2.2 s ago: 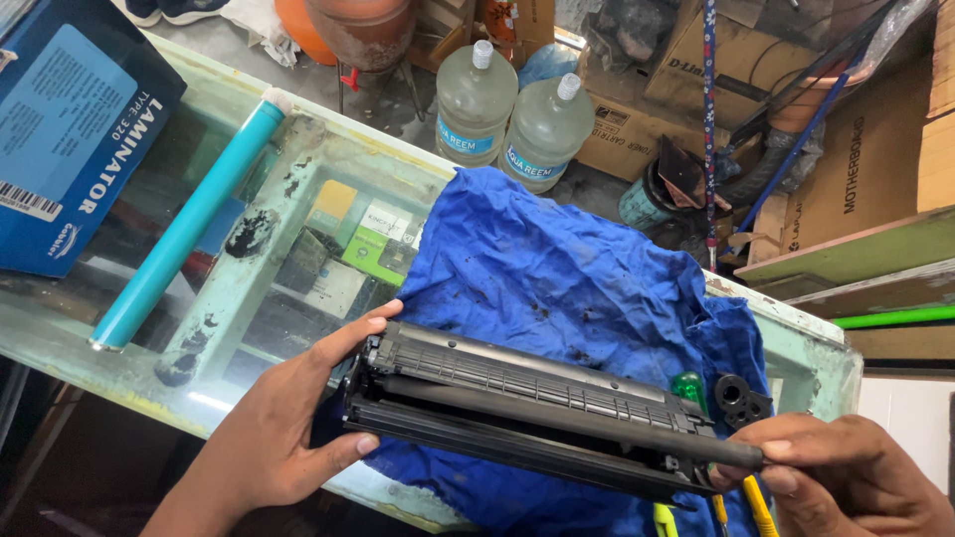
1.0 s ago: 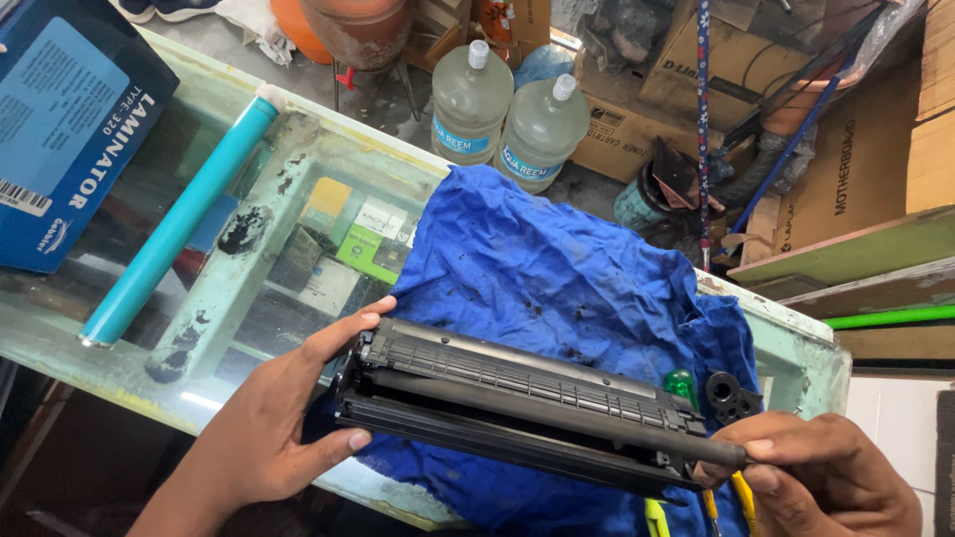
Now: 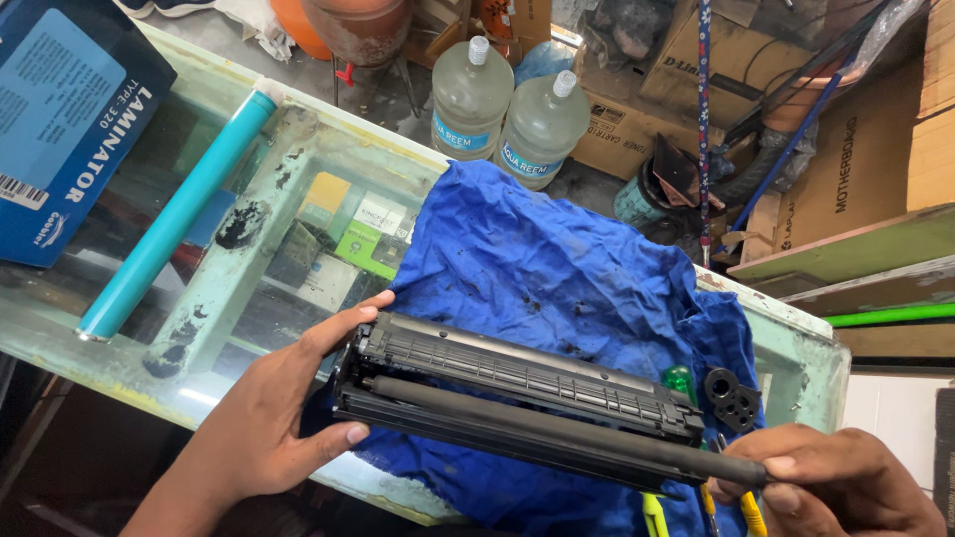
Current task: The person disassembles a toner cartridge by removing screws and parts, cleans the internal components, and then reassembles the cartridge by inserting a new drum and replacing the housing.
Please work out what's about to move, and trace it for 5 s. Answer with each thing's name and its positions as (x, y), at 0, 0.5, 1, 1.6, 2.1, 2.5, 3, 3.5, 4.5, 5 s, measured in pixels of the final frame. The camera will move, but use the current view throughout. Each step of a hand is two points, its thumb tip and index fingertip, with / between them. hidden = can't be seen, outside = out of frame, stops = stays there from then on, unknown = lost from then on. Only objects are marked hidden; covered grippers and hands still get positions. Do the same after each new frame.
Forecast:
thin black roller: (564, 430) (548, 418) (544, 418) (540, 415) (520, 416) (509, 411) (496, 409) (493, 413) (492, 415) (506, 420)
right hand: (774, 478)/(775, 451) (746, 465)/(748, 445) (739, 464)/(741, 451) (736, 461)/(739, 448) (703, 462)/(712, 446) (680, 464)/(697, 450) (685, 479)/(680, 451) (662, 506)/(687, 450) (654, 496)/(667, 460) (661, 499)/(674, 461)

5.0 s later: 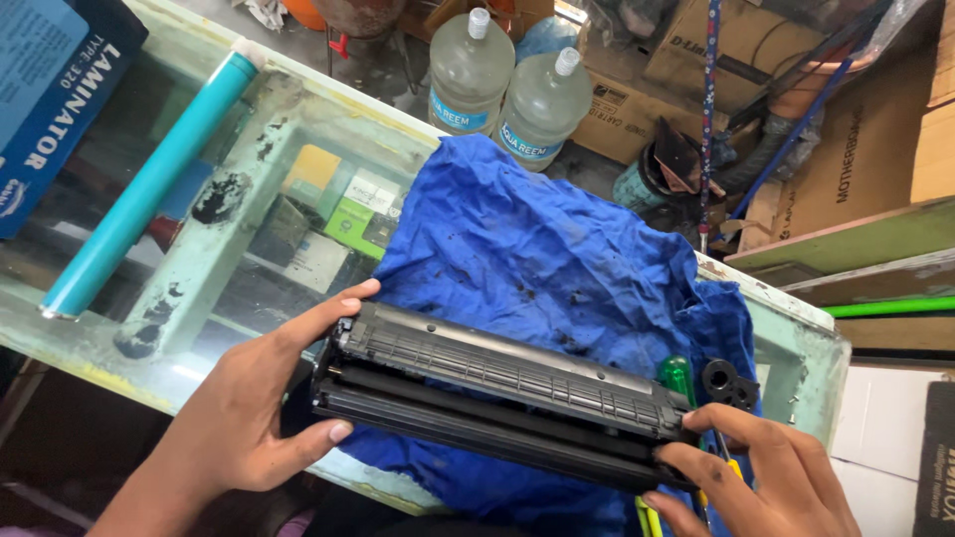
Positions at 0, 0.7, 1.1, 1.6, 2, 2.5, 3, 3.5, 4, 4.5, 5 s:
black toner cartridge: (504, 397) (505, 397) (506, 401) (518, 396) (526, 390) (535, 406) (540, 394) (542, 386) (559, 364) stops
thin black roller: (498, 412) (498, 410) (499, 411) (500, 411) (497, 406) (517, 399) (518, 390) (523, 365) (529, 327) stops
teal drum with white gear: (149, 182) (149, 182) (149, 182) (149, 182) (149, 182) (149, 182) (149, 182) (149, 182) (149, 182) (149, 182) (163, 153)
left hand: (344, 431)/(349, 299) (352, 426)/(320, 324) (354, 418)/(335, 368) (361, 412)/(341, 370) (361, 419)/(342, 371) (355, 425)/(334, 339) (351, 411)/(327, 320) (331, 376)/(330, 275) (345, 346)/(352, 265) (265, 277)/(272, 213) (139, 239)/(67, 164)
right hand: (656, 495)/(671, 457) (658, 495)/(672, 460) (657, 495)/(671, 457) (657, 494)/(671, 454) (656, 486)/(667, 449) (721, 466)/(745, 456) (772, 443)/(761, 456) (757, 437)/(742, 435) (720, 426)/(727, 367) (824, 420)/(829, 378) (795, 418)/(798, 386)

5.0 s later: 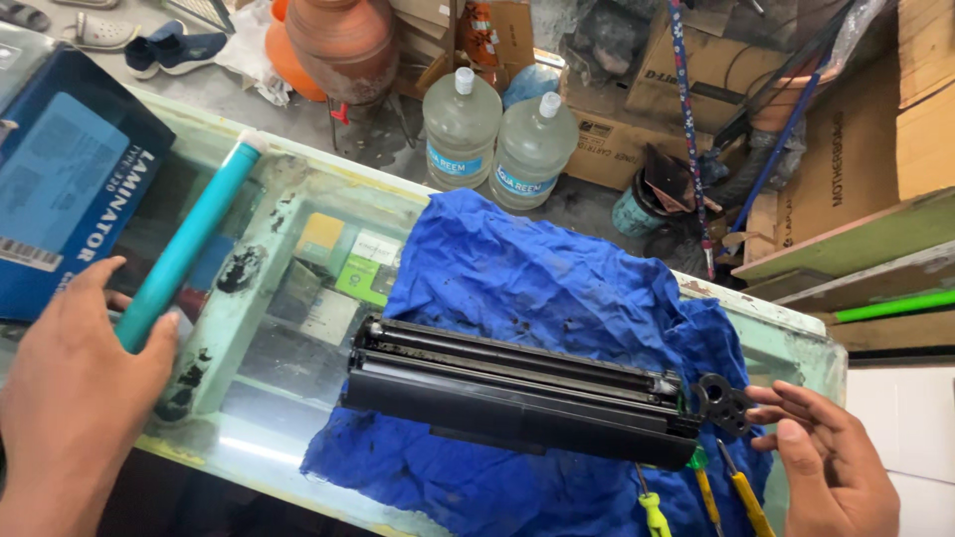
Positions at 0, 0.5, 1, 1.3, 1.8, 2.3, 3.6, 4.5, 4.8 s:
black toner cartridge: (522, 394) (522, 394) (522, 394) (522, 394) (522, 394) (517, 400) (500, 446) (496, 464) (500, 462)
teal drum with white gear: (187, 246) (186, 206) (372, 337) (528, 372) (701, 387) (651, 380) (579, 427) (644, 441) (646, 440)
left hand: (170, 323)/(109, 267) (204, 339)/(223, 311) (494, 428)/(474, 356) (667, 471)/(611, 401) (519, 432)/(525, 393) (357, 376)/(372, 315) (372, 467)/(365, 344) outside/(389, 362) outside/(384, 357)
right hand: (790, 424)/(790, 391) (790, 425)/(787, 391) (721, 501)/(701, 435) (783, 450)/(722, 429) (918, 449)/(891, 407) (839, 402)/(815, 369) (759, 433)/(731, 404) (836, 427)/(795, 410) (865, 425)/(807, 423)

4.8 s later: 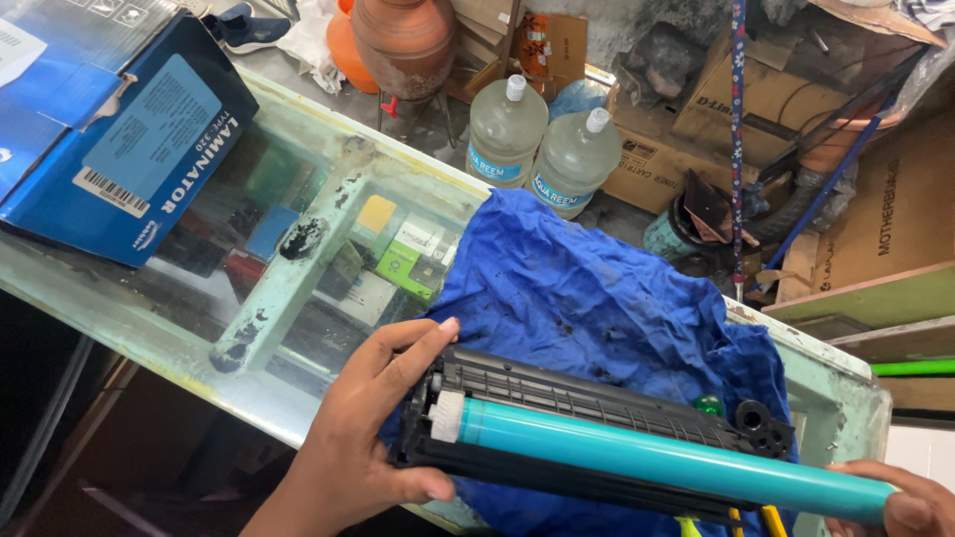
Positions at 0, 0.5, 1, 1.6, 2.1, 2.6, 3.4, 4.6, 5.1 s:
black toner cartridge: (575, 439) (572, 435) (577, 422) (582, 415) (578, 417) (570, 425) (567, 433) (612, 435) (609, 437)
teal drum with white gear: (662, 459) (683, 466) (660, 451) (612, 447) (597, 458) (588, 472) (579, 450) (572, 482) (560, 461)
left hand: (460, 507)/(450, 331) (439, 479)/(437, 322) (432, 421)/(432, 306) (431, 422)/(445, 330) (425, 414)/(443, 341) (412, 422)/(440, 360) (413, 415)/(430, 367) (414, 430)/(422, 367) (396, 413)/(407, 357)
right hand: (898, 475)/(833, 466) (912, 470)/(853, 473) (856, 501)/(825, 476) (798, 489)/(783, 459) (771, 518)/(767, 468) (781, 516)/(768, 467) (793, 482)/(759, 407) (855, 519)/(742, 410) (788, 505)/(749, 463)

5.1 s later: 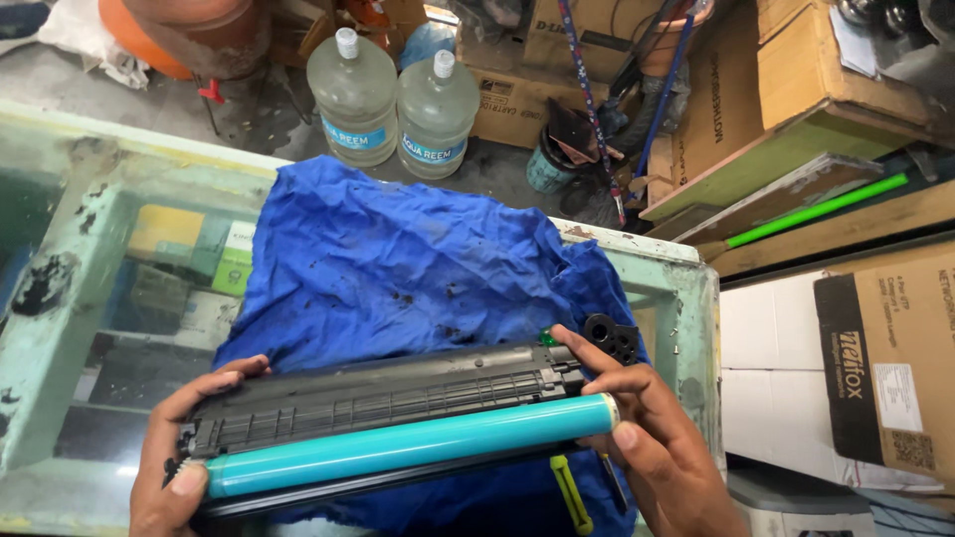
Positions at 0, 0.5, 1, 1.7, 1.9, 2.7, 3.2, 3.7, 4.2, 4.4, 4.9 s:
black toner cartridge: (391, 422) (476, 392) (356, 406) (350, 407) (456, 402) (419, 409) (474, 363) (468, 364) (482, 361) (428, 375) (379, 406)
teal drum with white gear: (400, 447) (436, 420) (301, 436) (296, 442) (470, 418) (422, 445) (476, 416) (470, 412) (487, 405) (431, 410) (377, 429)
left hand: (199, 454)/(224, 382) (419, 480)/(454, 352) (533, 442)/(609, 386) (561, 477)/(588, 336) (457, 399)/(468, 292) outside/(174, 359) (275, 388)/(257, 280) (198, 406)/(243, 271) (249, 372)/(260, 279) (185, 345)/(227, 269) (155, 322)/(224, 288)
right hand: (618, 422)/(587, 390) (612, 413)/(583, 375) (591, 408)/(582, 364) (582, 403)/(570, 337) (578, 398)/(556, 335) (659, 400)/(602, 317) (683, 397)/(673, 302) (670, 379)/(671, 303) (674, 401)/(676, 297) (683, 438)/(624, 321) (583, 477)/(534, 368)

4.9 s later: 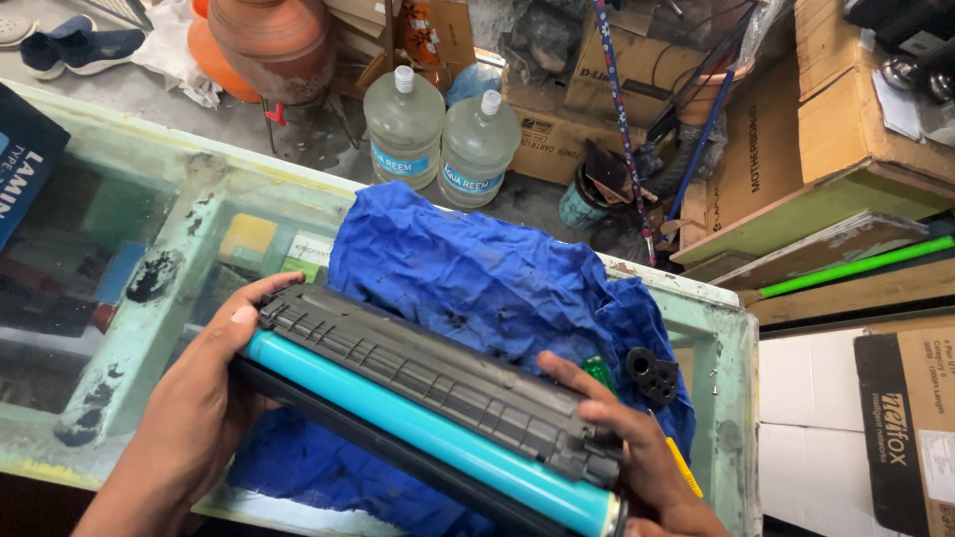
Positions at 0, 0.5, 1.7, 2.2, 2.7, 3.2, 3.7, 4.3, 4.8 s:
black toner cartridge: (433, 406) (413, 418) (415, 393) (416, 390) (416, 387) (419, 397) (429, 383) (440, 366) (432, 365)
teal drum with white gear: (430, 427) (343, 438) (355, 409) (370, 410) (402, 410) (394, 406) (432, 378) (442, 367) (437, 352)
left hand: (245, 313)/(297, 289) (195, 311)/(270, 295) (244, 282)/(272, 243) (261, 282)/(292, 249) (256, 278)/(282, 249) (264, 278)/(290, 253) (226, 350)/(259, 293) (222, 372)/(258, 318) (198, 350)/(270, 287)
right hand: (621, 486)/(574, 383) (543, 520)/(539, 439) (533, 467)/(538, 425) (530, 495)/(532, 476) (570, 490)/(565, 479) (534, 490)/(538, 472) (616, 412)/(592, 347) (634, 368)/(583, 306) (594, 347)/(574, 305)

